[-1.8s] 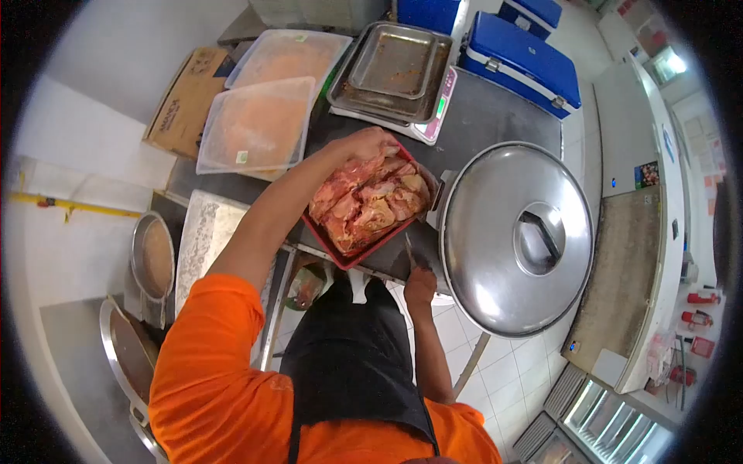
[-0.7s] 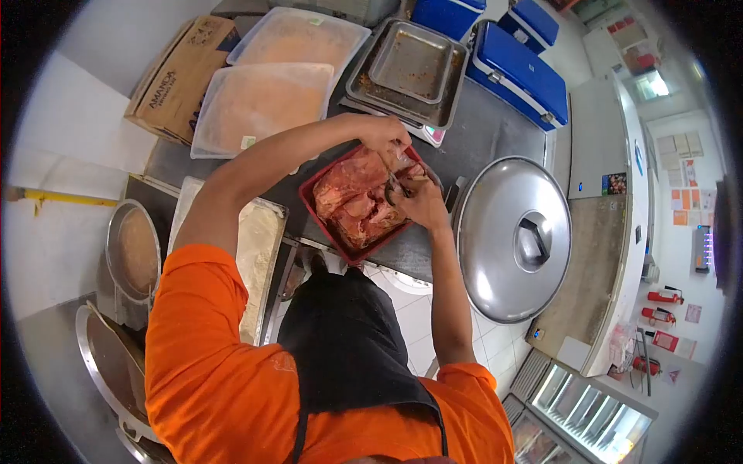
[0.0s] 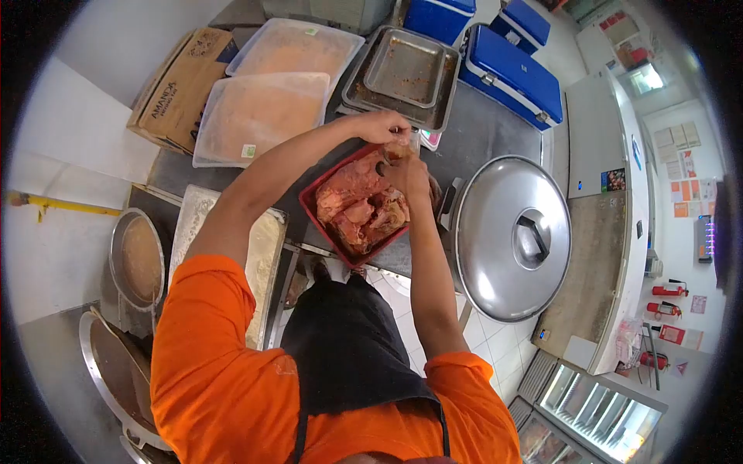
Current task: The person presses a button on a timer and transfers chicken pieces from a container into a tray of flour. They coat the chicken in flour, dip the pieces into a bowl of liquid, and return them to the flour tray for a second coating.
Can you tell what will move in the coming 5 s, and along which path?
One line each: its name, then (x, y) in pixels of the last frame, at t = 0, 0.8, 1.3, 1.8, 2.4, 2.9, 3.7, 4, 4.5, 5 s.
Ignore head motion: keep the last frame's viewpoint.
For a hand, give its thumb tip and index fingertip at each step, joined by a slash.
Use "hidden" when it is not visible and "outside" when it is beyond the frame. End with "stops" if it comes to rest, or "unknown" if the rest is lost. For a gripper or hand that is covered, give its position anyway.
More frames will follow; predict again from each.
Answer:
black-handled scissors: (385, 166) (412, 273) (405, 255) stops
clear plastic scrap: (401, 142) (380, 143) (354, 234) hidden hidden hidden hidden hidden hidden hidden
left hand: (403, 145)/(400, 144) (371, 144)/(367, 145) (355, 250)/(346, 245) (335, 313)/(329, 308) (309, 417)/(303, 405) (294, 425)/(293, 417) (260, 364)/(260, 363) (258, 236)/(245, 238) (228, 311)/(224, 309) (240, 333)/(224, 326)
right hand: (387, 162)/(398, 159) (410, 280)/(418, 279) (406, 266)/(411, 265) (389, 327)/(392, 320) (292, 365)/(293, 357) outside/(197, 463) (318, 341)/(314, 329) (345, 324)/(343, 314) (248, 299)/(242, 297) (217, 310)/(211, 303)

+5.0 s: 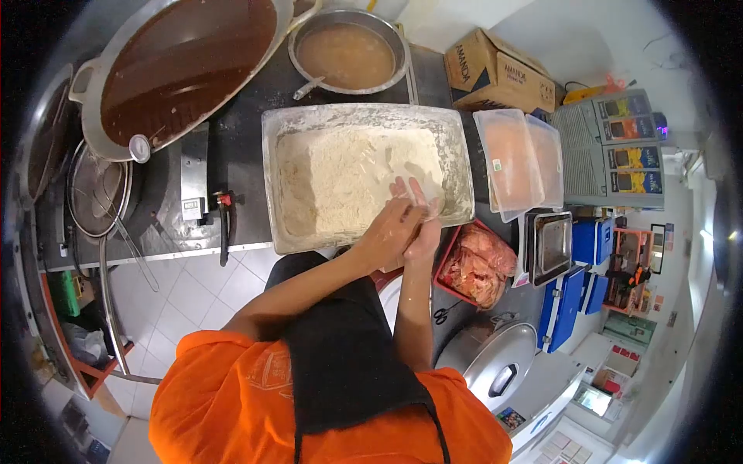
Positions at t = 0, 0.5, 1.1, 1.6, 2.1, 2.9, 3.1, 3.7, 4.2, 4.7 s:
left hand: (412, 229)/(419, 213) (433, 218)/(441, 208) (436, 221)/(441, 213) (408, 199)/(402, 183) (391, 194)/(387, 194) (344, 213)/(335, 211) (355, 211)/(346, 210) (384, 178)/(377, 176) (379, 186)/(354, 168) (351, 187)/(359, 181)
right hand: (429, 199)/(412, 182) (461, 181)/(436, 156) (459, 169)/(438, 151) (451, 151)/(445, 146) (408, 155)/(414, 155) (420, 162)/(427, 161) (423, 154)/(430, 154) (435, 143)/(415, 148) (398, 170)/(403, 168) (393, 166)/(396, 166)

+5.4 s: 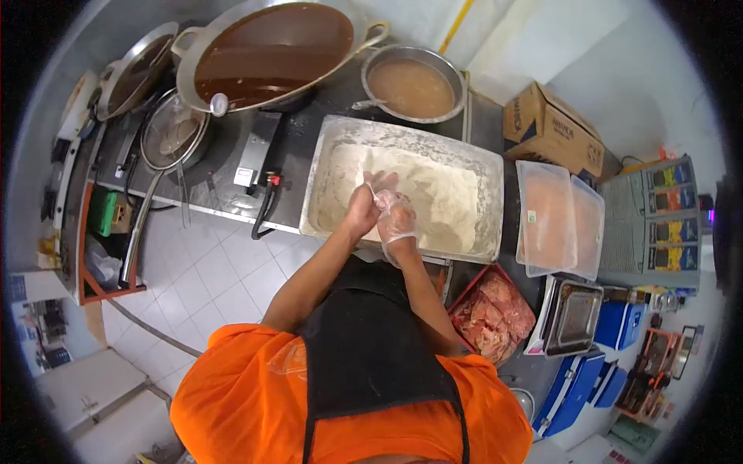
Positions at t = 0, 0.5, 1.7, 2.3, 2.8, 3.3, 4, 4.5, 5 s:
left hand: (364, 171)/(389, 172) (356, 161)/(377, 162) (363, 138)/(388, 140) (314, 160)/(322, 157) (248, 194)/(245, 197) (240, 189)/(249, 194) (231, 200)/(230, 203) (249, 195)/(243, 180) (248, 198)/(242, 180)
right hand: (387, 207)/(382, 195) (385, 208)/(377, 193) (382, 208)/(371, 199) (452, 203)/(454, 198) (456, 205)/(457, 203) (457, 214)/(457, 212) (447, 211)/(455, 211) (457, 219)/(467, 223) (462, 221)/(473, 225)

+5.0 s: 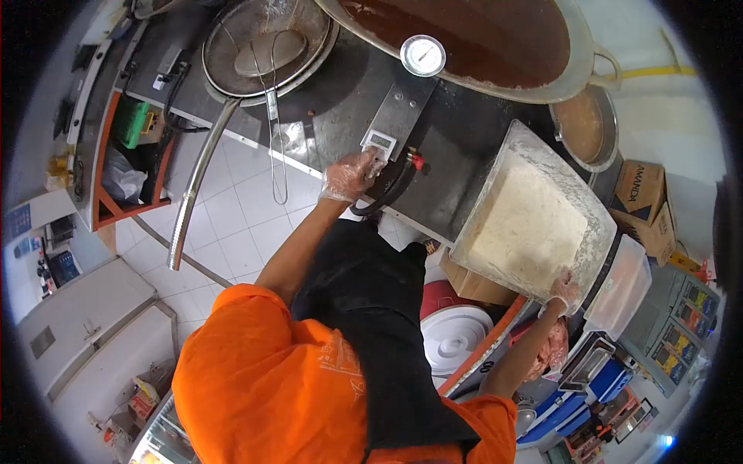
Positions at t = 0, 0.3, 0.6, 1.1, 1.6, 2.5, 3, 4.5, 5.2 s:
left hand: (374, 173)/(373, 148) (369, 173)/(373, 148) (368, 171)/(375, 149) (366, 169)/(373, 151) (369, 168)/(373, 150) (366, 161)/(375, 132) (362, 168)/(371, 148) (365, 173)/(371, 151) (411, 196)/(408, 180)

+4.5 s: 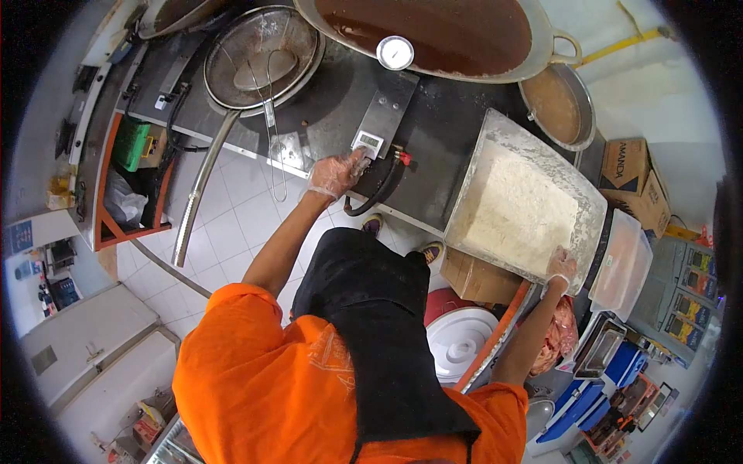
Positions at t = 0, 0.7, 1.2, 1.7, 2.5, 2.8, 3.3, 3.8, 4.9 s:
raw chicken piece: hidden hidden hidden hidden (532, 319) (536, 315) (580, 335) (489, 453) (534, 225)
left hand: (357, 171)/(361, 151) (399, 178)/(394, 165) (501, 238)/(501, 229) (487, 214)/(478, 212) (483, 217)/(471, 213) (489, 223)/(477, 217) (496, 229)/(487, 222) stops
right hand: (560, 248)/(564, 255) (561, 253)/(561, 256) (563, 229)/(562, 231) (565, 220)/(563, 215) (553, 328)/(555, 327) (548, 322)/(554, 319) (602, 357)/(615, 341) outside (578, 320)/(578, 321)

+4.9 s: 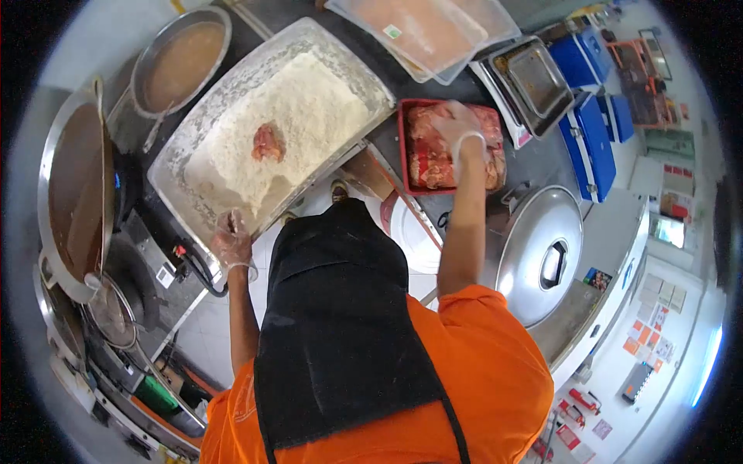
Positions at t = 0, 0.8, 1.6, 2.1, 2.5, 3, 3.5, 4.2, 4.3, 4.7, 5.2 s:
raw chicken piece: hidden hidden hidden (475, 148) (277, 120) stops
raw chicken piece: hidden hidden hidden hidden (476, 146) (282, 111) (229, 130) stops
raw chicken piece: hidden hidden hidden hidden hidden hidden (478, 158) (307, 121) stops
raw chicken piece: hidden hidden hidden hidden hidden hidden hidden hidden hidden (470, 156) (254, 143)
right hand: (429, 119)/(437, 115) (436, 143)/(443, 134) (450, 141)/(462, 138) (471, 152)/(474, 150) (477, 148)/(482, 144) (394, 115)/(399, 100) (475, 170)/(485, 166) (409, 121)/(408, 117) (446, 145)/(459, 135) (465, 149)/(467, 146) (464, 152)/(473, 150)

